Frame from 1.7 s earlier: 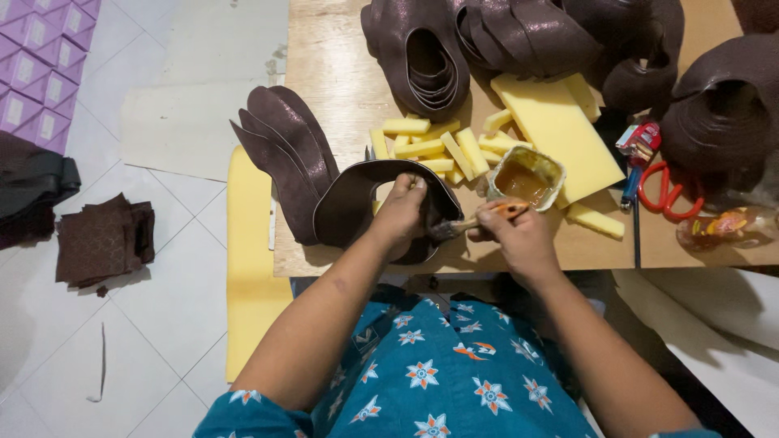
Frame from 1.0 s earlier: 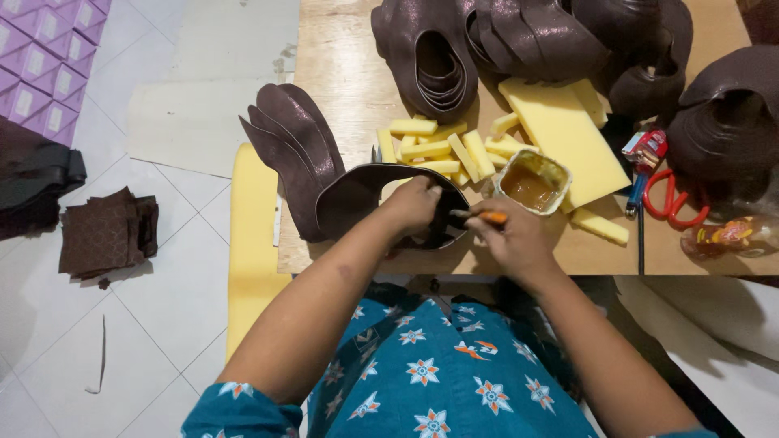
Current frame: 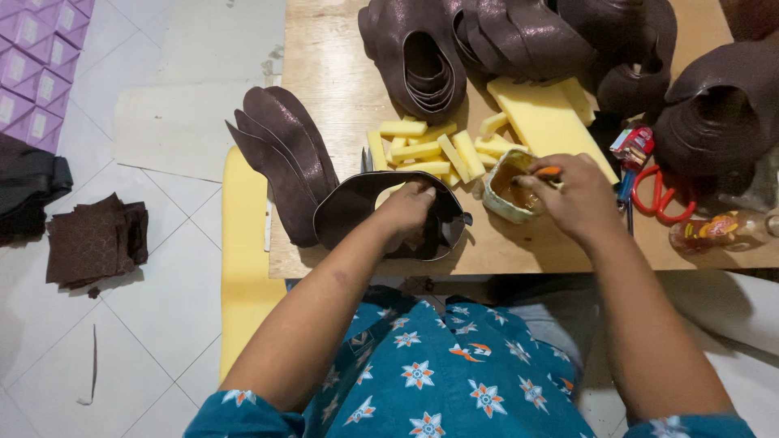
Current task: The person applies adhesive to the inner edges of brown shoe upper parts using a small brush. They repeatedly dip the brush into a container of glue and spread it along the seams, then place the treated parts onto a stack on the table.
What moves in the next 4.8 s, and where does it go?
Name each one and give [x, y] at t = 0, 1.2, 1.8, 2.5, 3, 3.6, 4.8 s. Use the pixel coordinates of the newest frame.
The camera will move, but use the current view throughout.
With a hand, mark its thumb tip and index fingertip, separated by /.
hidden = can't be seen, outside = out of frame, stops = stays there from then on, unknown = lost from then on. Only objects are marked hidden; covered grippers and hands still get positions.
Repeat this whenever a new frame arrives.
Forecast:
orange-handled glue brush: [536, 174] [462, 219] [476, 237] [484, 240] [480, 242] [477, 236] [487, 233]
left hand: [434, 190]/[435, 189] [439, 194]/[442, 195] [443, 190]/[444, 193] [447, 196]/[447, 205] [442, 199]/[440, 209] [434, 197]/[433, 210] [437, 199]/[429, 216]
right hand: [522, 183]/[535, 171] [461, 256]/[454, 243] [469, 245]/[471, 236] [481, 248]/[482, 237] [476, 247]/[475, 237] [477, 246]/[470, 237] [478, 242]/[482, 233]

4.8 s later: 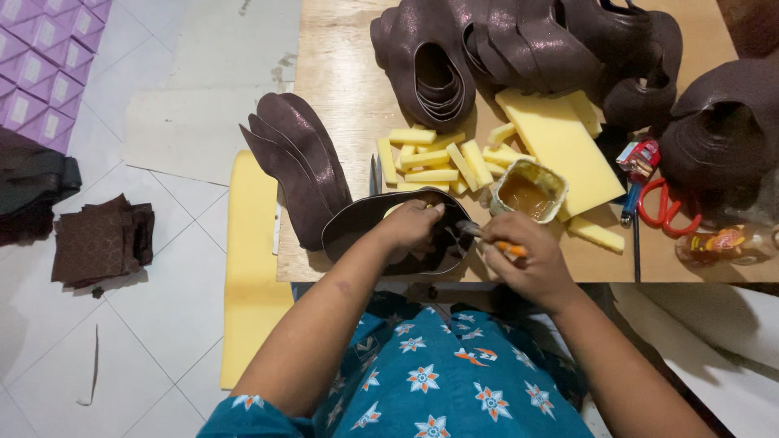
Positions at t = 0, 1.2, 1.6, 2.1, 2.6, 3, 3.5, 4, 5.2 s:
orange-handled glue brush: [494, 241] [481, 232] [485, 223] [487, 219] [491, 230] [494, 246] [479, 213] [517, 184] outside
brown leather shoe upper: [389, 227] [388, 230] [389, 231] [386, 240] [387, 240] [391, 234] [403, 239] [434, 204] outside
left hand: [444, 206]/[436, 223] [434, 208]/[433, 216] [435, 212]/[432, 225] [436, 218]/[430, 232] [432, 216]/[433, 223] [431, 200]/[434, 208] [449, 226]/[458, 231] [486, 217]/[484, 214] [379, 140]/[376, 130]
right hand: [485, 250]/[489, 240] [471, 238]/[475, 224] [477, 225]/[482, 214] [496, 218]/[491, 212] [484, 235]/[487, 226] [490, 250]/[489, 244] [463, 225]/[464, 206] [510, 197]/[499, 180] outside

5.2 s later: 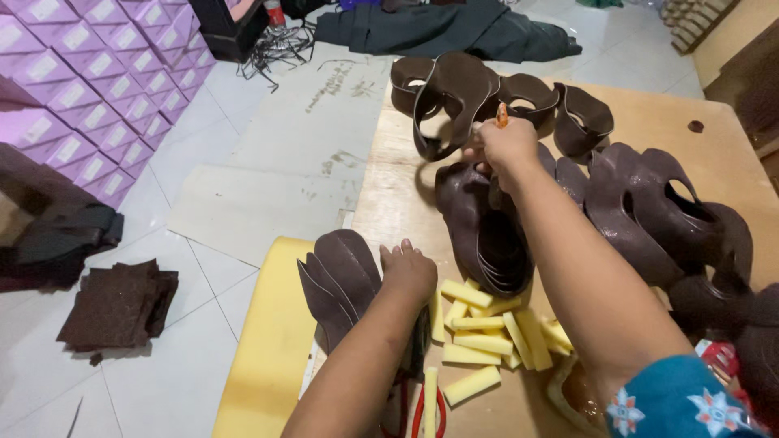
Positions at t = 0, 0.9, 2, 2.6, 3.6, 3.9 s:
orange-handled glue brush: [502, 118] [494, 406] [496, 408] [476, 423] [563, 423] [543, 436]
brown leather shoe upper: [454, 100] [460, 202] stops
brown leather shoe upper: [331, 307] [331, 307] [342, 372] [335, 408] [419, 437] outside
left hand: [422, 271]/[418, 257] [393, 334]/[370, 303] [338, 358]/[314, 329] [308, 399]/[290, 370] [459, 436]/[469, 420] [461, 401]/[472, 392]
right hand: [476, 125]/[473, 129] [480, 417]/[493, 398] [476, 416]/[486, 393] [452, 436]/[457, 406] [521, 412]/[524, 397] outside/[499, 416]

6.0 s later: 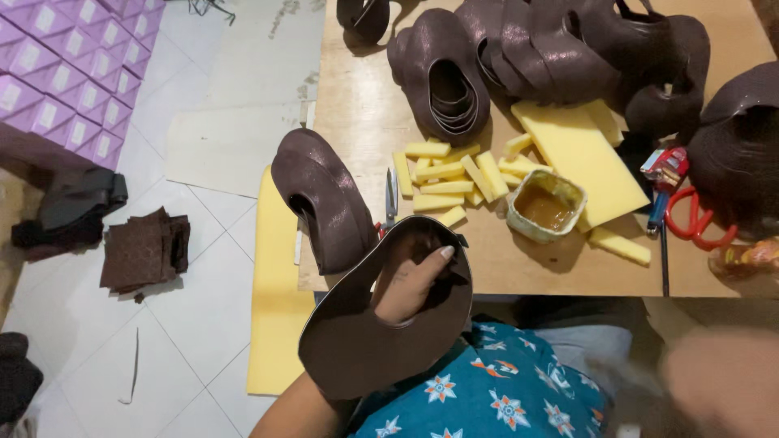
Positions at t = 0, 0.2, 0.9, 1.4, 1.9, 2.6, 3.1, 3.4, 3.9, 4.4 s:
orange-handled glue brush: hidden [513, 251] [490, 239] [489, 236] [573, 217] [593, 203] [506, 244] [499, 239] [542, 226] [508, 231]
brown leather shoe upper: [385, 310] [396, 299] [410, 277] [434, 251] [426, 249] [425, 237] [430, 243] [433, 246] [434, 228] [427, 223]
left hand: [452, 252]/[455, 256] [465, 279]/[462, 244] [455, 250]/[454, 245] [463, 241]/[464, 232] [454, 244]/[455, 234] [451, 243]/[454, 232] [456, 243]/[458, 236] [456, 242]/[459, 235] [458, 240]/[456, 242] [449, 250]/[457, 255]
right hand: outside/[671, 416] [487, 259]/[495, 233] [481, 244]/[491, 242] [486, 244]/[495, 241] [574, 192]/[569, 197] [580, 214]/[589, 206] [492, 253]/[495, 241] [488, 252]/[491, 236] [529, 228]/[535, 220] [494, 240]/[502, 231]

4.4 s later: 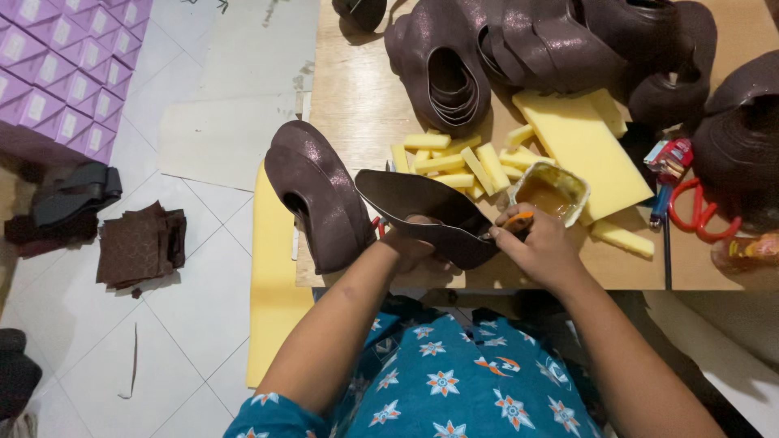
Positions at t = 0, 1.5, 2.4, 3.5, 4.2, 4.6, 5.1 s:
orange-handled glue brush: [509, 225] [500, 261] [610, 182] [513, 244] [516, 248] [511, 235] [520, 235]
brown leather shoe upper: [426, 217] [412, 237] [419, 232] [424, 232] [430, 238] [425, 222] [424, 211]
left hand: [449, 243]/[457, 249] [457, 239]/[466, 219] [456, 240]/[465, 214] [466, 236]/[475, 208] [470, 240]/[477, 222] [464, 239]/[479, 199] [465, 231]/[483, 181]
right hand: [495, 234]/[503, 225] [496, 271]/[495, 258] [594, 183]/[606, 176] [507, 256]/[504, 243] [510, 258]/[510, 243] [500, 240]/[506, 230] [503, 239]/[506, 228]

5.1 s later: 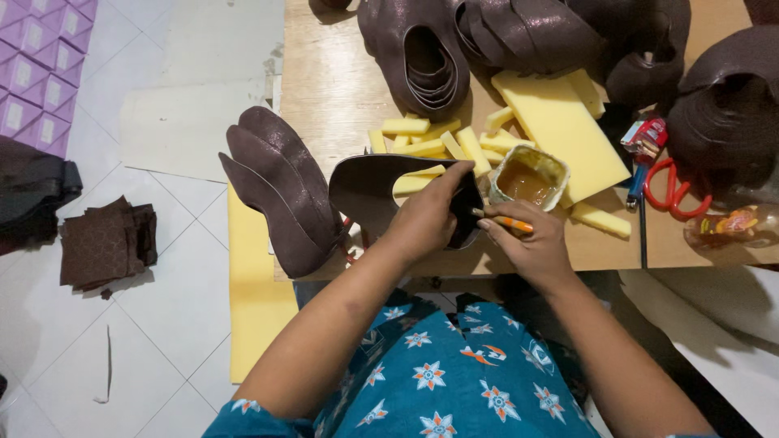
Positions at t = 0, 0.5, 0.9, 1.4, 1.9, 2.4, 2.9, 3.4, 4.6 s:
orange-handled glue brush: [502, 220] [495, 229] [502, 218] [502, 228] [498, 218] [492, 226] [498, 226] [509, 206] [500, 208]
brown leather shoe upper: [404, 200] [403, 214] [407, 211] [407, 218] [405, 222] [405, 227] [406, 239] [405, 240] [399, 228]
left hand: [446, 218]/[464, 166] [447, 224]/[440, 202] [450, 227]/[449, 198] [470, 235]/[449, 237] [447, 220]/[440, 233] [454, 229]/[448, 238] [456, 228]/[448, 230] [435, 253]/[442, 240] [448, 213]/[445, 218]
right hand: [485, 225]/[487, 214] [486, 235]/[487, 225] [490, 225]/[493, 214] [487, 233]/[494, 224] [483, 224]/[488, 217] [486, 240]/[478, 224] [493, 239]/[491, 226] [495, 214]/[502, 203] [490, 218]/[497, 202]

